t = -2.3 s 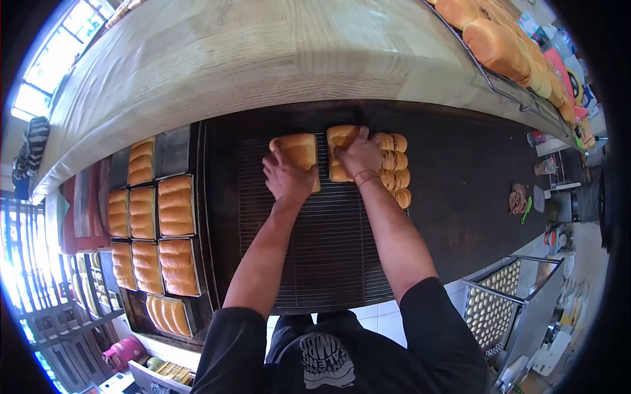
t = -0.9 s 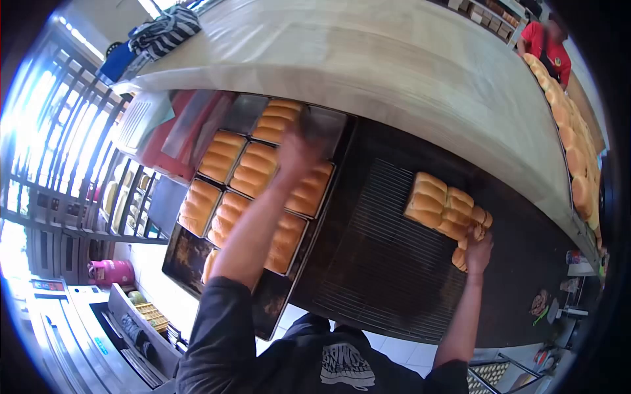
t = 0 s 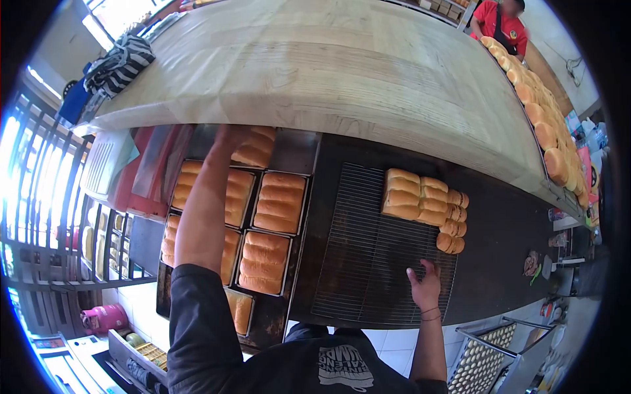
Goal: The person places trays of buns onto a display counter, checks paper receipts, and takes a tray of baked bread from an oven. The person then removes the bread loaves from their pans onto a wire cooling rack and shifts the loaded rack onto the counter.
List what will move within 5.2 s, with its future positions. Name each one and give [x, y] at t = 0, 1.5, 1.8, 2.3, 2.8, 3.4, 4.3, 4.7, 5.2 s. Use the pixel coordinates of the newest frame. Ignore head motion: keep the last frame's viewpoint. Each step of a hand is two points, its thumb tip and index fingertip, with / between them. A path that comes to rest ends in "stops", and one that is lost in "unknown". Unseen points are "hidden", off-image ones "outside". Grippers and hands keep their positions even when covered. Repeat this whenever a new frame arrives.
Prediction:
golden ridged bread loaf: [254, 146] [366, 186] [363, 185] [369, 184] [364, 184] stops
golden ridged bread loaf: [279, 202] [279, 202] [279, 202] [279, 202] [279, 202] [279, 202] [279, 202] [278, 210] [300, 203]
left hand: [250, 119]/[244, 114] [359, 179]/[362, 179] [354, 176]/[356, 176] [381, 193]/[361, 162] [376, 192]/[358, 164] [379, 191]/[358, 165] [225, 219]/[211, 208] [255, 233]/[248, 223] [311, 231]/[283, 203]

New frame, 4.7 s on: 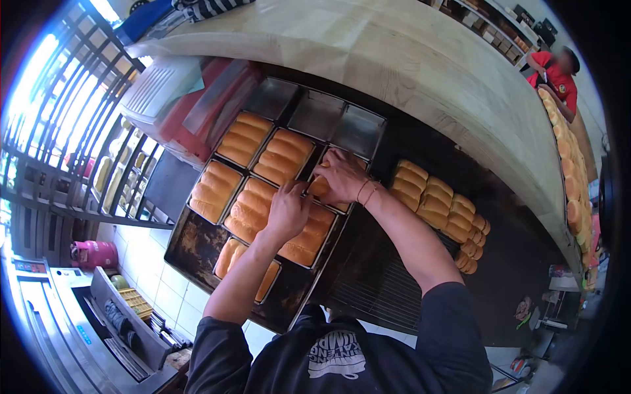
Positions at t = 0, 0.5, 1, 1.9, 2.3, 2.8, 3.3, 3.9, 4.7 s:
golden ridged bread loaf: [332, 184] [362, 181] [447, 255] stops
golden ridged bread loaf: [309, 236] [309, 236] [309, 236] [303, 232] [317, 234] [416, 248] [421, 242] stops
golden ridged bread loaf: [251, 209] [251, 209] [251, 209] [251, 209] [251, 209] [251, 209] [251, 209] [256, 213] [360, 235]
left hand: [310, 198]/[304, 187] [370, 209]/[351, 176] [402, 294]/[398, 264] [265, 251]/[264, 235] [315, 263]/[308, 234] [354, 291]/[349, 251] [270, 269]/[268, 239] [221, 231]/[222, 211] [289, 274]/[286, 222]
right hand: [323, 197]/[320, 174] [382, 216]/[404, 185] [443, 258]/[467, 249] [291, 256]/[284, 230] [314, 275]/[326, 241] [415, 250]/[441, 238] [409, 237]/[435, 228] [239, 232]/[237, 209] [348, 236]/[386, 219]

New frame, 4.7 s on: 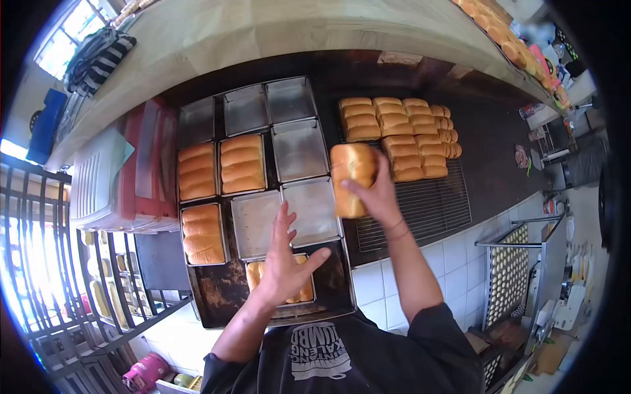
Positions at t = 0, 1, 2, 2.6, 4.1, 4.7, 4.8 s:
golden ridged bread loaf: [353, 179] [369, 162] stops
golden ridged bread loaf: [243, 164] [237, 168] [407, 180] [437, 191] [440, 200] stops
golden ridged bread loaf: [203, 234] [203, 234] [203, 234] [203, 234] [251, 235] [409, 204] [410, 204]
left hand: [323, 252]/[287, 209] [215, 221]/[203, 205] [375, 219]/[361, 184] [352, 247]/[341, 219] [259, 275]/[237, 241] [318, 283]/[303, 251] [306, 283]/[290, 252]
right hand: [345, 186]/[366, 151] [232, 184]/[217, 168] [409, 187]/[425, 162] [435, 205]/[451, 186] [248, 251]/[266, 204] [403, 206]/[421, 186] [401, 205]/[419, 186]

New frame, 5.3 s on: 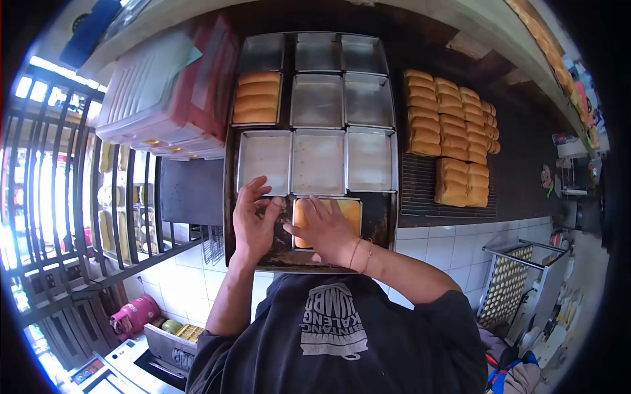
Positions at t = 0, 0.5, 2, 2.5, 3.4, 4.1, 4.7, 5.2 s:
golden ridged bread loaf: [326, 223] [326, 226] [424, 176] stops
golden ridged bread loaf: [256, 98] [256, 98] [256, 98] [254, 103] [297, 91] [504, 195] [489, 185] [486, 190]
left hand: [277, 203]/[266, 181] [296, 222]/[296, 207] [265, 205]/[263, 193] [224, 178]/[223, 166] [297, 112]/[281, 83] [470, 238]/[469, 217] [470, 224]/[465, 209] [469, 215]/[461, 202]
right hand: [312, 243]/[301, 219] [321, 239]/[313, 227] [413, 181]/[429, 157] [244, 115]/[227, 98] [314, 112]/[332, 85] [513, 198]/[524, 191] [495, 190]/[511, 182] [493, 129]/[502, 123]

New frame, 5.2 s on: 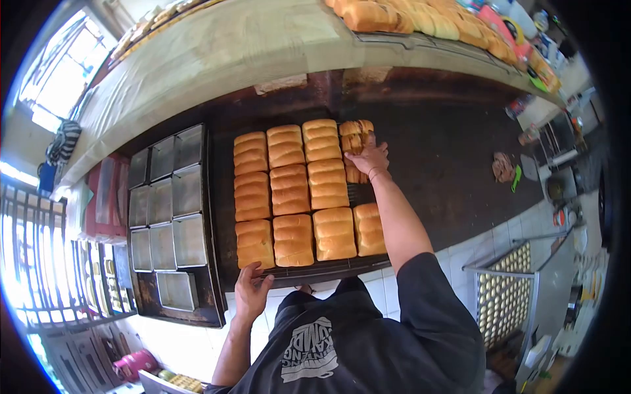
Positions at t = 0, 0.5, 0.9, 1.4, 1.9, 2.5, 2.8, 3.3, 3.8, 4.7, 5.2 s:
golden ridged bread loaf: [321, 140] [321, 140] [321, 140] [321, 140] [320, 139] [332, 188] [332, 230] [151, 126] [198, 15] outside hidden
golden ridged bread loaf: [285, 146] [285, 146] [285, 146] [285, 146] [283, 147] [289, 198] [274, 242] [95, 174] [153, 41] [198, 1] hidden
golden ridged bread loaf: [250, 153] [250, 153] [250, 153] [250, 153] [249, 155] [250, 206] [227, 249] [70, 201] [121, 66] [163, 19] hidden
golden ridged bread loaf: [328, 184] [328, 184] [328, 184] [328, 184] [327, 182] [340, 241] [346, 306] [186, 317] [179, 54] outside hidden
golden ridged bread loaf: [290, 189] [290, 189] [290, 189] [290, 189] [288, 190] [291, 248] [286, 311] [118, 301] [132, 85] [181, 21] hidden
golden ridged bread loaf: [252, 196] [252, 196] [252, 196] [252, 196] [250, 198] [247, 253] [232, 313] [86, 300] [99, 113] [140, 49] hidden
golden ridged bread loaf: [334, 233] [334, 233] [334, 233] [334, 233] [335, 234] [349, 304] [356, 378] outside [109, 178] [211, 23] [153, 54]
golden ridged bread loaf: [294, 240] [294, 240] [294, 240] [294, 240] [293, 241] [293, 312] [295, 388] outside [75, 201] [147, 58] [110, 82]
golden ridged bread loaf: [254, 244] [254, 244] [254, 244] [254, 244] [253, 247] [247, 305] [244, 370] [134, 383] [87, 181] [123, 93] [130, 73]
golden ridged bread loaf: [370, 230] [370, 230] [373, 229] [374, 228] [380, 226] [405, 282] [418, 343] outside [247, 107] [293, 7] [274, 10]
wire cooling rack: [309, 199] [309, 199] [309, 199] [307, 201] [313, 198] [322, 240] [319, 281] [201, 239] [204, 83] [217, 39] [248, 12]
left hand: [271, 281]/[262, 267] [331, 272]/[320, 263] [377, 262]/[365, 252] [251, 284]/[246, 283] [242, 280]/[246, 284] [241, 332]/[243, 333] [239, 387]/[242, 388] outside [81, 239]/[82, 244] [112, 137]/[120, 134] [123, 208]/[139, 205]
right hand: [350, 154]/[371, 138] [365, 183]/[374, 161] [383, 223]/[385, 202] [399, 232]/[397, 236] [403, 225]/[400, 234] [437, 279]/[425, 289] [453, 329]/[438, 337] [449, 370]/[424, 371] [353, 92]/[333, 140] [330, 43]/[312, 50] [300, 141]/[299, 150]

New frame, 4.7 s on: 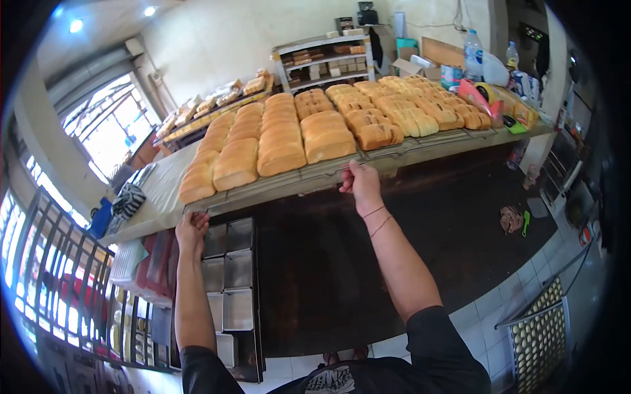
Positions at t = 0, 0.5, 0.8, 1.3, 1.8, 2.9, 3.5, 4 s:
golden ridged bread loaf: [281, 150] [250, 167] hidden hidden hidden hidden hidden hidden
golden ridged bread loaf: [236, 164] [210, 175] hidden hidden hidden hidden hidden hidden
golden ridged bread loaf: [198, 180] [204, 166] [204, 166] [204, 166] hidden hidden hidden hidden
wire cooling rack: [265, 147] [287, 124] [287, 124] [287, 124] [287, 124] [287, 124] [287, 124] hidden
black-and-white striped cloth bag: [128, 200] [128, 200] [128, 200] [128, 200] [128, 200] [84, 246] [109, 250] [94, 271]
left hand: [189, 212]/[196, 212] [205, 265]/[217, 266] outside outside outside outside outside outside
right hand: [352, 162]/[342, 168] [338, 230]/[337, 236] [265, 374]/[261, 365] [151, 334]/[154, 331] [119, 193]/[128, 196] [60, 216]/[65, 216] [87, 233]/[94, 223] [91, 270]/[92, 259]

